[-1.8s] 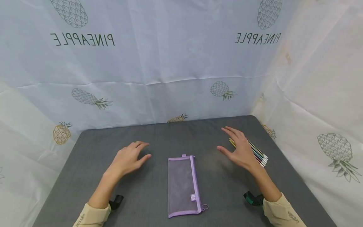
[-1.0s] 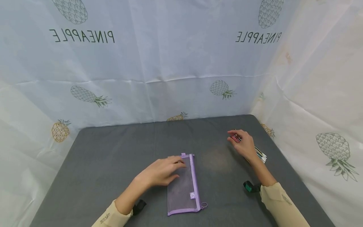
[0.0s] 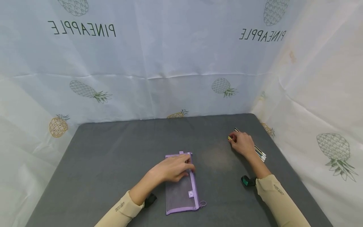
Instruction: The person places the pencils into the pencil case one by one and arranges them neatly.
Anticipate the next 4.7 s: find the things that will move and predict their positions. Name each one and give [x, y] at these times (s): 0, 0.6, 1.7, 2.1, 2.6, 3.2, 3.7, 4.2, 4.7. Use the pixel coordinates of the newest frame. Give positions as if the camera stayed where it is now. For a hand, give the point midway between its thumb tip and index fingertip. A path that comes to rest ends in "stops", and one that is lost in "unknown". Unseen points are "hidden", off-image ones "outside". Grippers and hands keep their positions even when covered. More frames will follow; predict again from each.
purple mesh pencil case: [181, 183] [181, 180] [180, 180] [181, 179] [181, 177] [182, 175] stops
yellow pencil: [243, 151] [243, 153] [236, 151] [220, 149] [207, 152] [197, 162] [192, 170] [180, 174] [178, 175]
left hand: [191, 175] [188, 171] [186, 170] [186, 169] [185, 168] [184, 166] stops
right hand: [231, 140] [230, 140] [225, 136] [216, 131] [207, 134] [203, 144] [197, 152] [191, 155] [188, 160]

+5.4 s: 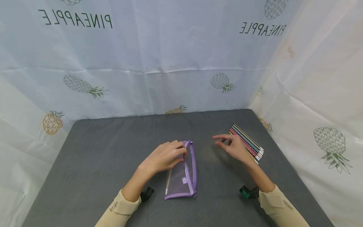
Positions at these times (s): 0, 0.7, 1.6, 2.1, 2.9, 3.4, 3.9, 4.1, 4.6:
yellow pencil: [243, 148] [243, 149] [233, 146] [203, 152] [188, 167] [170, 171] stops
right hand: [215, 143] [231, 135] [222, 127] [206, 128] [193, 145] [191, 147] [206, 139] [216, 135] [233, 131]

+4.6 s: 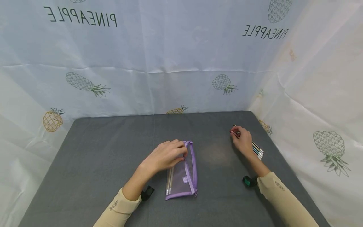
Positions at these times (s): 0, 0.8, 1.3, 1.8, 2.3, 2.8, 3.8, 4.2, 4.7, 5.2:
red striped pencil: [244, 147] [242, 148] [230, 151] [214, 154] [200, 154] [191, 162] [177, 167] hidden hidden hidden
right hand: [233, 132] [231, 133] [221, 127] [205, 133] [202, 131] [195, 139] [196, 140] [214, 134] [234, 131] [233, 132]

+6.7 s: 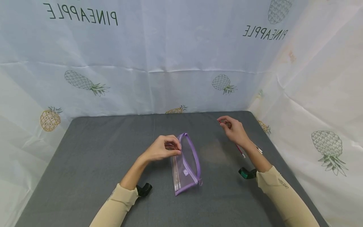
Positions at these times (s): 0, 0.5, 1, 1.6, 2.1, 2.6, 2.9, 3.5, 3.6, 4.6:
red striped pencil: [233, 139] [216, 138] [200, 148] [188, 159] [182, 163] [179, 167] hidden hidden hidden hidden
red striped pencil: [245, 144] [245, 144] [245, 144] [245, 144] [245, 144] [245, 144] [245, 144] [245, 145] [245, 145] [230, 139]
right hand: [220, 123] [211, 118] [202, 124] [191, 137] [188, 144] [201, 140] [219, 133] [235, 133] [234, 133] [219, 122]

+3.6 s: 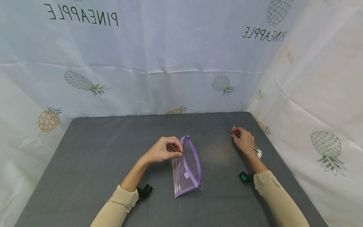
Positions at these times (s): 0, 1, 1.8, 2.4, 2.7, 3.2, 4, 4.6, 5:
red striped pencil: [244, 146] [229, 139] [205, 142] [187, 159] [183, 164] [181, 166] stops
right hand: [234, 133] [218, 123] [208, 119] [191, 137] [188, 144] [189, 143] [217, 133] [235, 133] [239, 135]

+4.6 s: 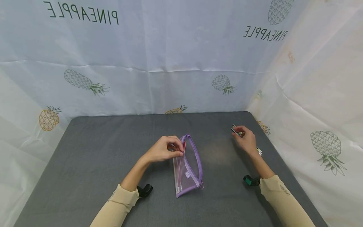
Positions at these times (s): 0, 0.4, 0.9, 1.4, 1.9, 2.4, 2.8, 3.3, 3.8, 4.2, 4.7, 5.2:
blue striped pencil: [246, 143] [245, 143] [244, 144] [243, 144] [241, 145] [231, 138] [215, 139] [198, 152] [186, 164] [183, 168] stops
right hand: [235, 132] [239, 135] [238, 137] [234, 134] [231, 131] [220, 122] [215, 118] [200, 131] [190, 145] [191, 148] [213, 136] [232, 132]

